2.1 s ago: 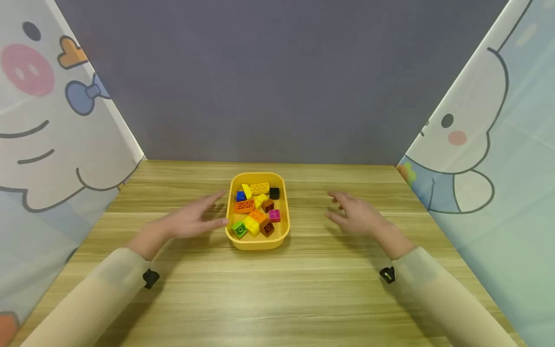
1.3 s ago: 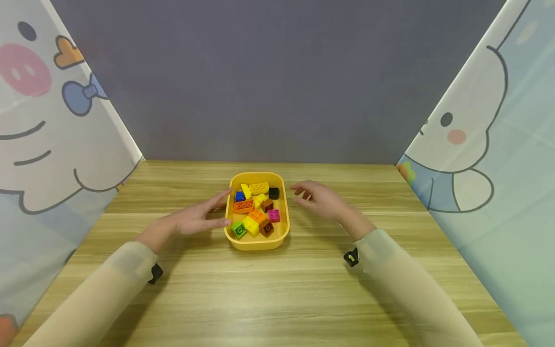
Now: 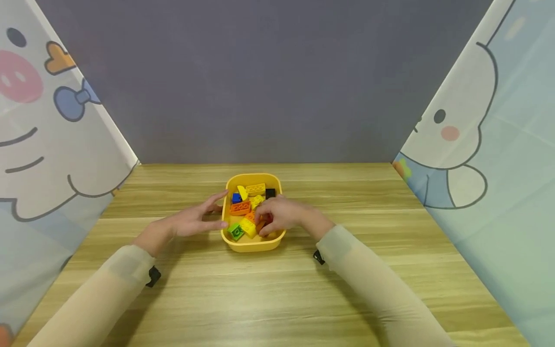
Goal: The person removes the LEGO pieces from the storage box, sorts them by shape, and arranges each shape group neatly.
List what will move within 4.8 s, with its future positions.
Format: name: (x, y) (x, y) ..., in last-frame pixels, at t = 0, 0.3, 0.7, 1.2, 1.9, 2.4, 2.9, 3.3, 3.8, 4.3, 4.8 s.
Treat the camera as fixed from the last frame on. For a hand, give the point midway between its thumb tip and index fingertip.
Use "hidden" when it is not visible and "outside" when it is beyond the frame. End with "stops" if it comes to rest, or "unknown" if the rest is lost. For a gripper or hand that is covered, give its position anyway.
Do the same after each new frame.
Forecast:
brown square LEGO brick: (262, 227) (262, 227) (260, 223) (259, 214) (275, 203) (295, 192) (298, 187) stops
right hand: (256, 234) (255, 234) (254, 230) (255, 218) (275, 205) (295, 192) stops

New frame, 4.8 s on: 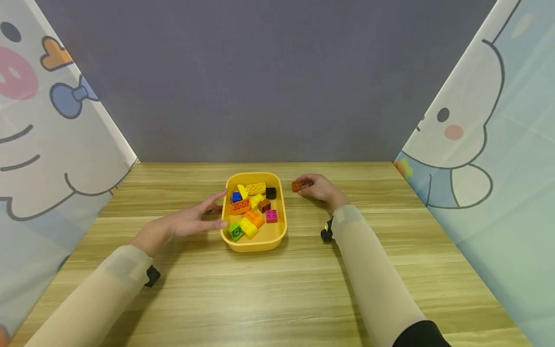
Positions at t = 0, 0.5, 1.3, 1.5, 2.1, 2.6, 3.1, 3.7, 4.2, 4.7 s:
green square LEGO brick: (236, 231) (236, 231) (236, 231) (236, 231) (236, 231) (236, 231) (238, 232) (239, 234) (236, 222) (260, 204)
right hand: (297, 187) (303, 185) (302, 197) (288, 200) (242, 214) (229, 233) (232, 242) (235, 242) (234, 224) (261, 208)

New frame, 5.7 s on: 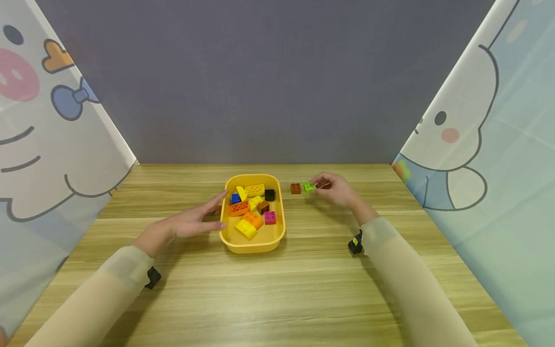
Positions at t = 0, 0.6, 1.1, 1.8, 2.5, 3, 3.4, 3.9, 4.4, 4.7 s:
right hand: (312, 189) (312, 186) (311, 187) (311, 188) (311, 188) (311, 189) (312, 189) (314, 185) (272, 199) (253, 200)

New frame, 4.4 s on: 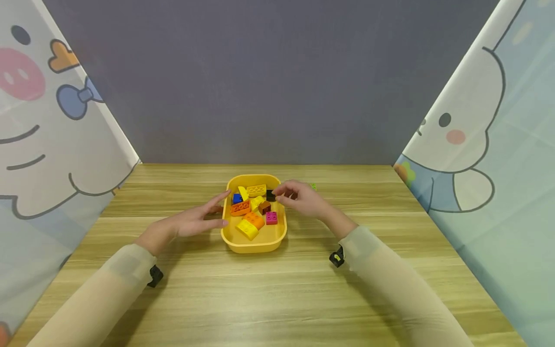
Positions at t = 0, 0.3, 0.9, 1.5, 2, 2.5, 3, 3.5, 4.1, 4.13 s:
blue square LEGO brick: (237, 198) (237, 198) (237, 198) (242, 204) (246, 204) (246, 196) (250, 196) (262, 198) (293, 199) (295, 199)
right hand: (274, 199) (255, 200) (238, 195) (237, 207) (239, 209) (240, 199) (243, 198) (254, 199) (289, 202) (292, 201)

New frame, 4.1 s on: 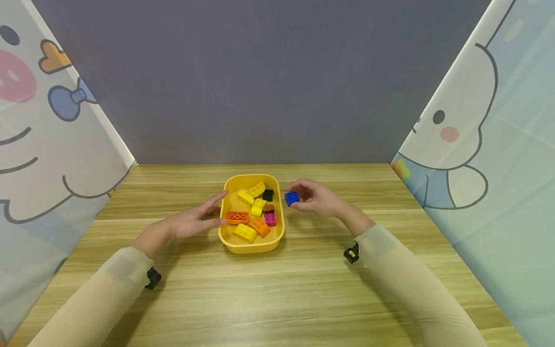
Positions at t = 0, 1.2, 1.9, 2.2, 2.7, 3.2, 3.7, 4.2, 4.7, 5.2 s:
blue square LEGO brick: (292, 199) (329, 187) (323, 187) stops
right hand: (288, 201) (330, 188) (325, 187) (325, 187) (324, 187) (325, 186) (330, 187) (335, 184) (295, 199) (262, 204)

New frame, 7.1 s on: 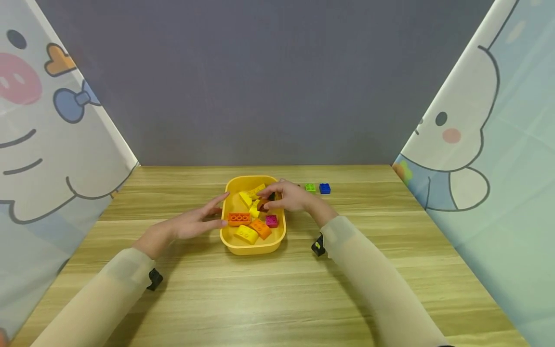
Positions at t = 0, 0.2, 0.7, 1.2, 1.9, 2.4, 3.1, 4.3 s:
brown square LEGO brick: (263, 205) (262, 205) (266, 200) (274, 198) (296, 199) (327, 188) (343, 187) (340, 187)
right hand: (258, 203) (258, 203) (264, 199) (272, 199) (293, 201) (327, 189) (345, 187) (343, 187)

